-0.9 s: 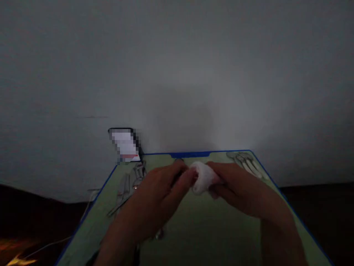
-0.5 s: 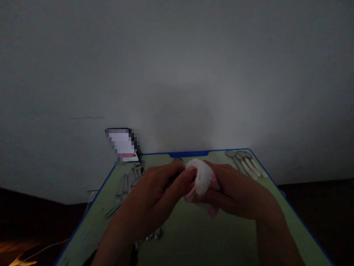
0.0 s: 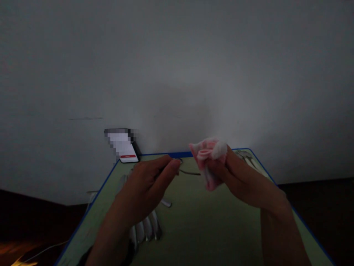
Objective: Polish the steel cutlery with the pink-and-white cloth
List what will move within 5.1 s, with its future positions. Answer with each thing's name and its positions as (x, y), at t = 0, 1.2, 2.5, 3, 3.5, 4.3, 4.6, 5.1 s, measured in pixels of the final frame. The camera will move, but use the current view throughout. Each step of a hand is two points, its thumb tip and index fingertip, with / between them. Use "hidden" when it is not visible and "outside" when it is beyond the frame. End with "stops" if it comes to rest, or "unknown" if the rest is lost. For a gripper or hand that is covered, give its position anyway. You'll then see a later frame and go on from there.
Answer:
pink-and-white cloth: (209, 160) (228, 189) (200, 192) (230, 189) (231, 190) (229, 184) (227, 184) (233, 181)
steel spoon: (189, 173) (191, 178) (181, 179) (179, 173) (179, 174) (179, 176) (177, 176) (169, 173)
left hand: (178, 164)/(174, 181) (180, 181)/(177, 174) (183, 175)/(179, 180) (156, 167)/(154, 172) unknown
right hand: (211, 163)/(200, 152) (224, 188)/(220, 184) (199, 189)/(202, 189) (226, 183)/(220, 181) (227, 184)/(217, 178) (228, 183)/(214, 169) (228, 182)/(214, 168) (234, 179)/(218, 166)

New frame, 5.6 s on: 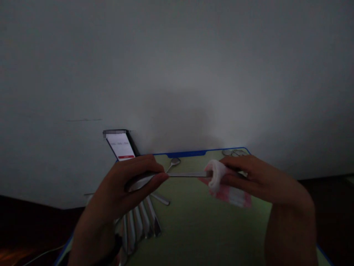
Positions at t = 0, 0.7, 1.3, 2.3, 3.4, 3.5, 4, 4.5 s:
pink-and-white cloth: (224, 185) (204, 183) (202, 174) (209, 177) (196, 184) (196, 175) (195, 147) (208, 141)
steel spoon: (180, 175) (189, 177) (184, 165) (183, 168) (183, 161) (183, 153) (198, 142) (196, 154)
left hand: (163, 177)/(163, 179) (183, 178)/(181, 181) (175, 166)/(171, 175) (174, 162)/(172, 168) (180, 155)/(186, 148) (176, 153)/(181, 145) (195, 170)/(198, 179) (194, 172)/(197, 177)
right hand: (222, 180)/(213, 175) (204, 181)/(199, 183) (211, 171)/(196, 163) (209, 174)/(201, 172) (194, 174)/(196, 179) (196, 165)/(196, 171) (203, 139)/(197, 143) (214, 136)/(207, 135)

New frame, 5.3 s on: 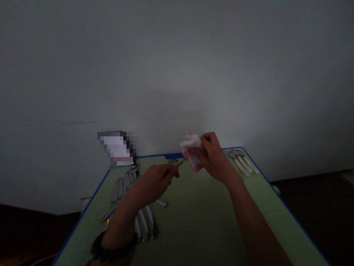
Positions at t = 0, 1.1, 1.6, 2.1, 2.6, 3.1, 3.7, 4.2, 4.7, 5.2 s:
pink-and-white cloth: (192, 151) (199, 141) (199, 149) (191, 163) (191, 171) (190, 165) (185, 162) (186, 165) (185, 169) (198, 149)
steel spoon: (180, 163) (176, 172) (176, 172) (164, 152) (170, 152) (172, 153) (164, 149) (163, 149) (162, 150) (173, 153)
left hand: (178, 172)/(180, 180) (174, 177)/(174, 189) (174, 176)/(171, 190) (180, 161)/(172, 166) (185, 168)/(178, 164) (186, 169)/(176, 166) (180, 167)/(167, 163) (183, 171)/(171, 161) (176, 161)/(165, 161) (173, 157)/(176, 166)
right hand: (194, 150)/(191, 138) (208, 141)/(203, 146) (207, 142)/(207, 152) (198, 147)/(197, 158) (193, 153)/(194, 163) (198, 147)/(194, 150) (196, 161)/(192, 158) (196, 160)/(193, 159) (190, 170)/(198, 163) (202, 146)/(206, 137)

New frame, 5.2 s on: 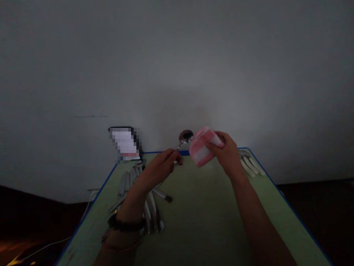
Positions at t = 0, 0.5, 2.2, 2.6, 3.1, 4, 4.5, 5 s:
pink-and-white cloth: (204, 146) (192, 159) (211, 137) (214, 137) (217, 137) (210, 143) (207, 172) (219, 184)
steel spoon: (179, 149) (181, 164) (195, 156) (197, 139) (202, 158) (195, 157) (209, 155) (232, 165)
left hand: (179, 153)/(182, 162) (183, 167)/(182, 179) (191, 164)/(194, 175) (188, 157)/(190, 166) (199, 168)/(199, 179) (192, 162)/(192, 174) (198, 167)/(197, 178) (224, 186)/(219, 192)
right hand: (208, 143)/(213, 135) (198, 162)/(194, 157) (212, 133)/(206, 137) unknown

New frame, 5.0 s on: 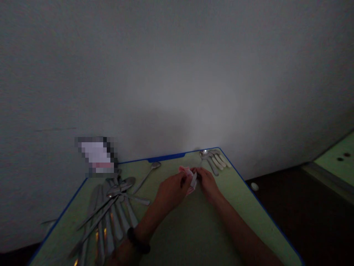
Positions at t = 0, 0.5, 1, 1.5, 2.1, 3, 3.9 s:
pink-and-white cloth: (190, 179) (189, 181) (187, 182) (187, 181) (179, 174) (167, 177) (166, 179)
steel spoon: (201, 162) (211, 154) (208, 156) (207, 157) (209, 163) stops
left hand: (192, 179)/(190, 186) (188, 186)/(192, 177) (186, 186)/(190, 178) (187, 186)/(191, 178) (181, 178)/(182, 175) (147, 186)/(148, 180) (115, 199)/(115, 192)
right hand: (198, 169)/(193, 172) (211, 162)/(208, 163) (211, 163)/(209, 157) (213, 165)/(209, 161) (180, 184)/(178, 176) (171, 174)/(173, 177) (169, 176)/(171, 177)

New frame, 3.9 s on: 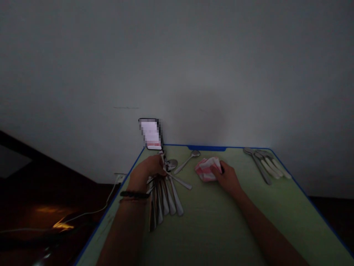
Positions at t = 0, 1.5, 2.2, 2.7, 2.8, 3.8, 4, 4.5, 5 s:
pink-and-white cloth: (209, 169) (208, 175) (208, 174) (209, 175) (209, 175) (211, 173) (212, 173) (212, 172) (230, 159)
steel spoon: (178, 180) (200, 177) (203, 179) stops
steel spoon: (186, 163) (186, 163) (186, 163) (188, 161) (189, 162) (195, 171) (195, 174) (184, 176) (185, 171)
left hand: (163, 174)/(162, 168) (193, 155)/(194, 152) (182, 164)/(185, 160) (192, 165)/(187, 166) (191, 164)/(186, 166) (199, 171)/(193, 165) (196, 170)/(194, 164) (199, 172)/(190, 174) (212, 176)/(204, 172)
right hand: (213, 168)/(213, 169) (215, 172)/(215, 173) (213, 173)/(215, 174) (213, 173)/(216, 174) (214, 173)/(216, 174) (216, 172)/(217, 173) (216, 172)/(217, 173) (217, 172)/(217, 173) (233, 159)/(232, 156)

